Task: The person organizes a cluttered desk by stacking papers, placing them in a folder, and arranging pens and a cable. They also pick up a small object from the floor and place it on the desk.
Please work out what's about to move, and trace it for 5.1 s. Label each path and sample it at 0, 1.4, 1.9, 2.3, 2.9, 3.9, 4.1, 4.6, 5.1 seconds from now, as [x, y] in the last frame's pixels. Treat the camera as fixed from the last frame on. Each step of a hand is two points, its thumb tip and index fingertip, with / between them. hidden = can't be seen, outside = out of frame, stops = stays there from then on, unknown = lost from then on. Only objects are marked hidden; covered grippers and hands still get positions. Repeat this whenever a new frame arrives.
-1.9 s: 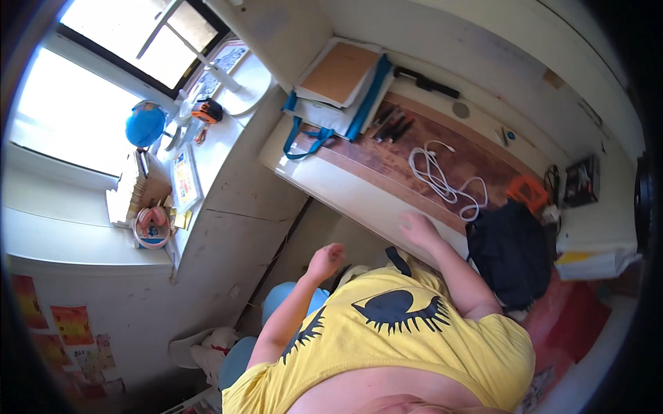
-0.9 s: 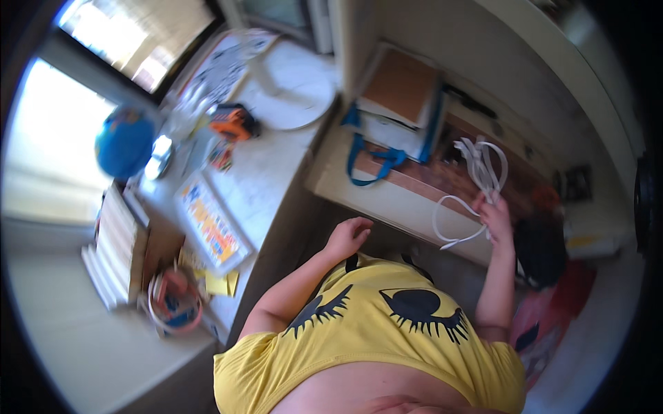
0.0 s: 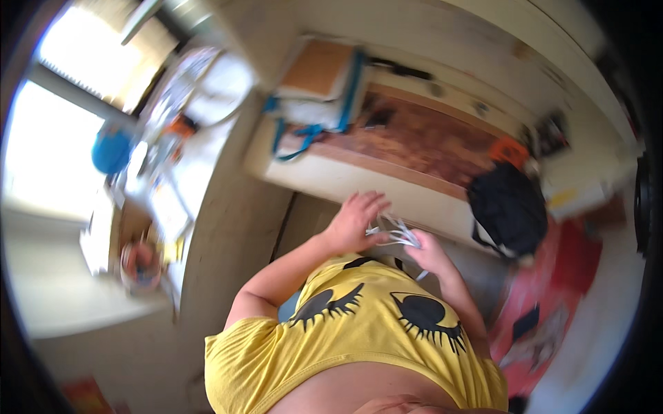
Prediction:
white charging cable: [400, 234] [307, 205] [341, 240] [352, 237] [368, 205] [279, 261] [280, 264] [393, 224] [395, 237]
clear plastic marker case: [169, 210] [148, 182] [243, 250] [292, 279] [344, 265] [361, 275] [358, 259] [340, 187] hidden
cream cabinet door: hidden hidden hidden [316, 201] [349, 176] [289, 210] [281, 214] stops
left hand: [378, 232]/[382, 203] [169, 222]/[156, 223] [245, 289]/[245, 285] [301, 306]/[296, 298] [361, 283]/[355, 287] [371, 284]/[366, 288] [364, 265]/[360, 267] [346, 202]/[341, 200] [347, 200]/[337, 195]
right hand: [404, 248]/[404, 242] [324, 215]/[321, 195] [366, 237]/[358, 232] [365, 226]/[367, 225] [372, 199]/[370, 193] [284, 259]/[283, 250] [290, 261]/[285, 257] [402, 237]/[399, 236] [403, 244]/[398, 243]

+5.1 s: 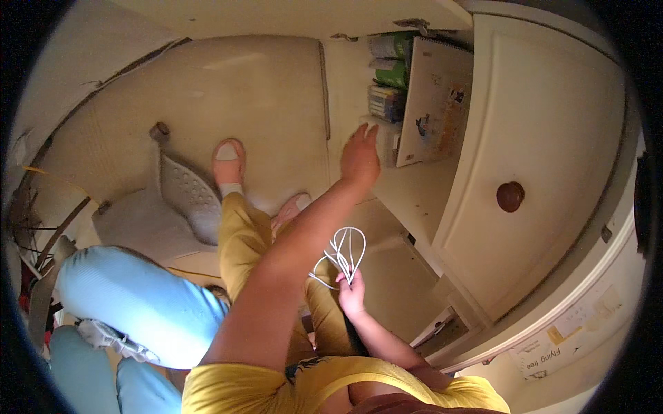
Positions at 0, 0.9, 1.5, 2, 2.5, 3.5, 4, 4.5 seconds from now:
white charging cable: [344, 258] [309, 293] outside outside outside hidden outside outside
cream cabinet door: [300, 16] [370, 74] [386, 126] [386, 126] [386, 126] [386, 126] hidden hidden
left hand: [374, 153]/[377, 125] [287, 187]/[284, 174] outside outside outside unknown
right hand: [344, 280]/[342, 273] [327, 307]/[320, 301] [376, 392]/[367, 383] outside unknown

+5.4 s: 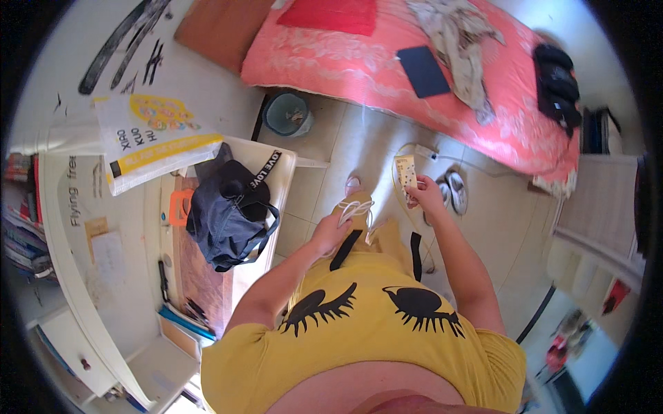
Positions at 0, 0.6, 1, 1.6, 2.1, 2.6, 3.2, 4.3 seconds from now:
white charging cable: [355, 213] [342, 199] [347, 188] [441, 194] [526, 279] [565, 302] [585, 359] hidden
small snack wrapper: [406, 177] [286, 112] [287, 105] hidden hidden hidden hidden hidden
left hand: [351, 222]/[349, 218] [335, 206]/[334, 208] [341, 194]/[341, 195] [444, 206]/[440, 201] [536, 288]/[537, 284] [576, 308]/[575, 305] [590, 361]/[590, 360] unknown
right hand: [405, 188]/[409, 178] [288, 117]/[293, 112] [335, 139]/[338, 133] [475, 259]/[478, 258] [531, 305]/[550, 307] [570, 313]/[571, 312] [591, 351]/[592, 351] unknown

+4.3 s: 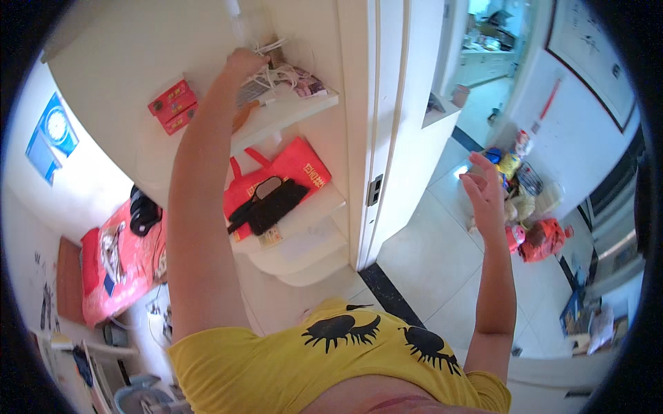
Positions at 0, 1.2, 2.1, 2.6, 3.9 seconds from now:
white charging cable: [269, 67] hidden [259, 78] hidden hidden
left hand: [264, 54]/[249, 56] [465, 176]/[460, 177] [399, 342]/[394, 345] [302, 393]/[301, 395] [120, 399]/[119, 402]
right hand: [461, 179]/[470, 156] [492, 197]/[490, 194] [397, 276]/[383, 274] [259, 343]/[251, 341] [108, 343]/[108, 343]

